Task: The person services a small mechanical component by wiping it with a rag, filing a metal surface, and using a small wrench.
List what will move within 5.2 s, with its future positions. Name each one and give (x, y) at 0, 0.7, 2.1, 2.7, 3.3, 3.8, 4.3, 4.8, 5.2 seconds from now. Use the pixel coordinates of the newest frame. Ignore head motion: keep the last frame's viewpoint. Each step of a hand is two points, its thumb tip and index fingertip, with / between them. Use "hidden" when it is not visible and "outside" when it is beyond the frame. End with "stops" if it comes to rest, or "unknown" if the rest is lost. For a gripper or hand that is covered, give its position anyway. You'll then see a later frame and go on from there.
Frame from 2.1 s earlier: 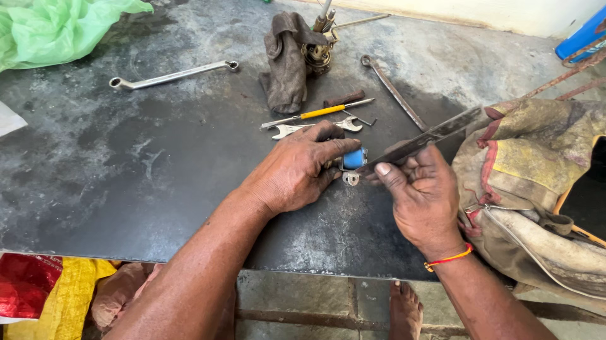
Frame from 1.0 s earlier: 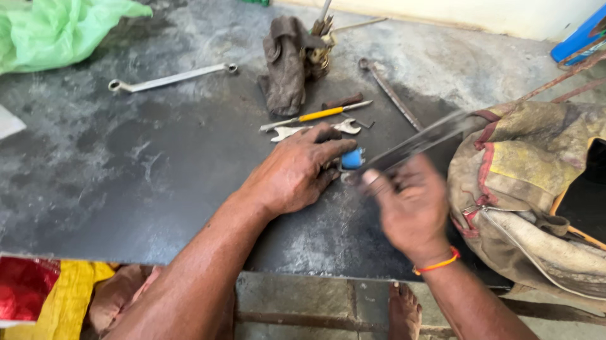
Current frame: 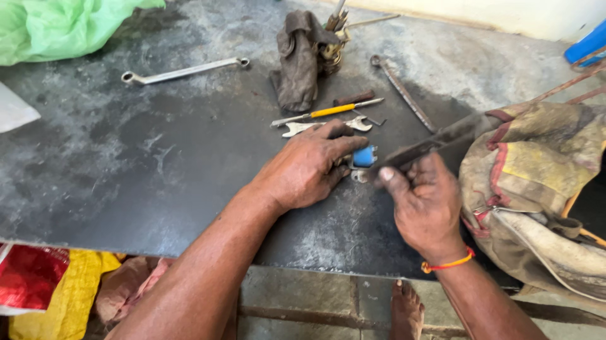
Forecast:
small blue and metal solenoid valve: (361, 160) (363, 157) (362, 161) (363, 159) (363, 162) (364, 160) (374, 145) (352, 155) (353, 171)
flat metal hacksaw blade: (428, 144) (438, 149) hidden (414, 229) (409, 225) (416, 216) (473, 190) (477, 188) (450, 177)
left hand: (347, 172)/(365, 141) (348, 172)/(368, 137) (352, 178)/(366, 143) (352, 176)/(367, 142) (353, 176)/(366, 143) (351, 177)/(366, 143) (338, 159)/(373, 130) (352, 167)/(339, 147) (350, 147)/(341, 175)
right hand: (384, 168)/(391, 156) (389, 166)/(398, 152) (396, 187)/(410, 181) (378, 206)/(391, 205) (377, 196)/(387, 196) (386, 192)/(393, 190) (422, 179)/(431, 177) (421, 181)/(432, 173) (404, 175)/(408, 165)

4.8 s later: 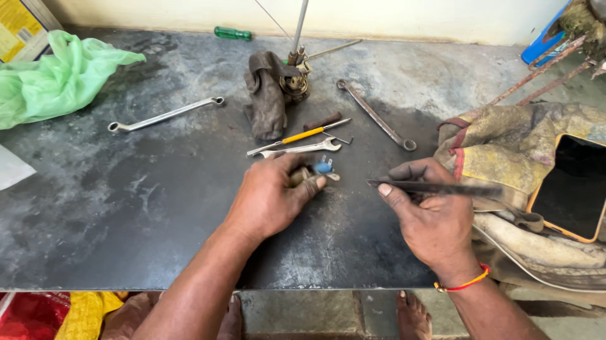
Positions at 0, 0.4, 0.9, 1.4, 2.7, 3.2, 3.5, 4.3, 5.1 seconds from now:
small blue and metal solenoid valve: (319, 170) (321, 185) (322, 187) (320, 173) (304, 167) (305, 162) (305, 162) (340, 173) (334, 196)
flat metal hacksaw blade: (437, 188) (411, 180) (410, 174) (431, 168) (348, 208) stops
left hand: (319, 182)/(308, 164) (315, 164)/(312, 189) (311, 168)/(308, 189) (309, 171)/(308, 165) (277, 164)/(269, 137) (298, 168)/(290, 139) (295, 182)/(288, 148) (336, 188)/(340, 171) (359, 219)/(344, 174)
right hand: (385, 187)/(394, 178) (370, 183)/(373, 173) (376, 165)/(378, 160) (390, 163)/(390, 156) (378, 182)/(371, 166) (373, 179)/(365, 164) (374, 180)/(367, 165) (341, 215)/(356, 161) (339, 231)/(345, 184)

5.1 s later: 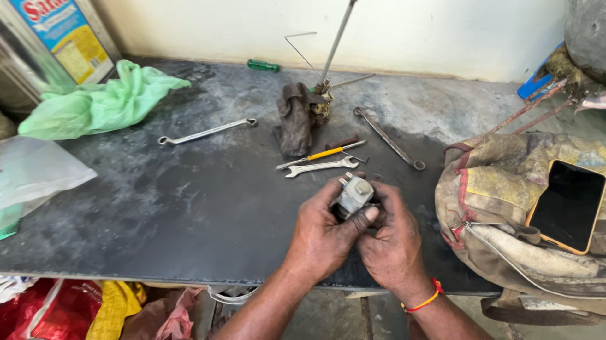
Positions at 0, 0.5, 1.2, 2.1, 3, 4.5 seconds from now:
small blue and metal solenoid valve: (354, 195) (319, 165) (331, 180) (332, 184) (331, 192) (362, 191)
flat metal hacksaw blade: (363, 210) (363, 210) (360, 224) (385, 173) (336, 167) (388, 170)
left hand: (375, 212)/(363, 177) (343, 174)/(333, 159) (353, 193)/(347, 171) (353, 194)/(338, 176) (352, 202)/(346, 175) (360, 207)/(366, 167)
right hand: (357, 227)/(363, 187) (381, 191)/(380, 180) (379, 228)/(384, 199) (390, 196)/(393, 187) (352, 193)/(348, 162) (407, 204)/(410, 182)

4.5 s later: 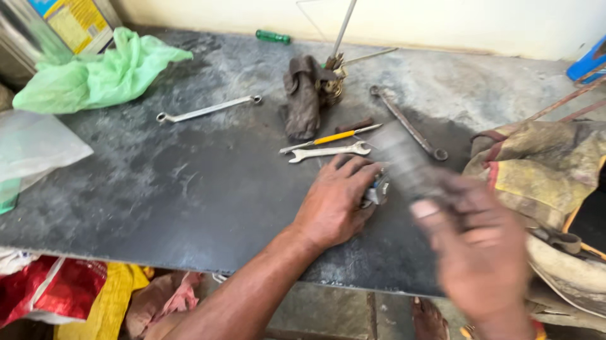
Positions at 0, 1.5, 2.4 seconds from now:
flat metal hacksaw blade: (407, 170) (468, 179) (445, 195)
left hand: (373, 208)/(382, 163) (396, 219)/(381, 196) (372, 219)/(376, 184)
right hand: (428, 211)/(433, 185) (424, 181)/(429, 172) (409, 203)/(407, 194)

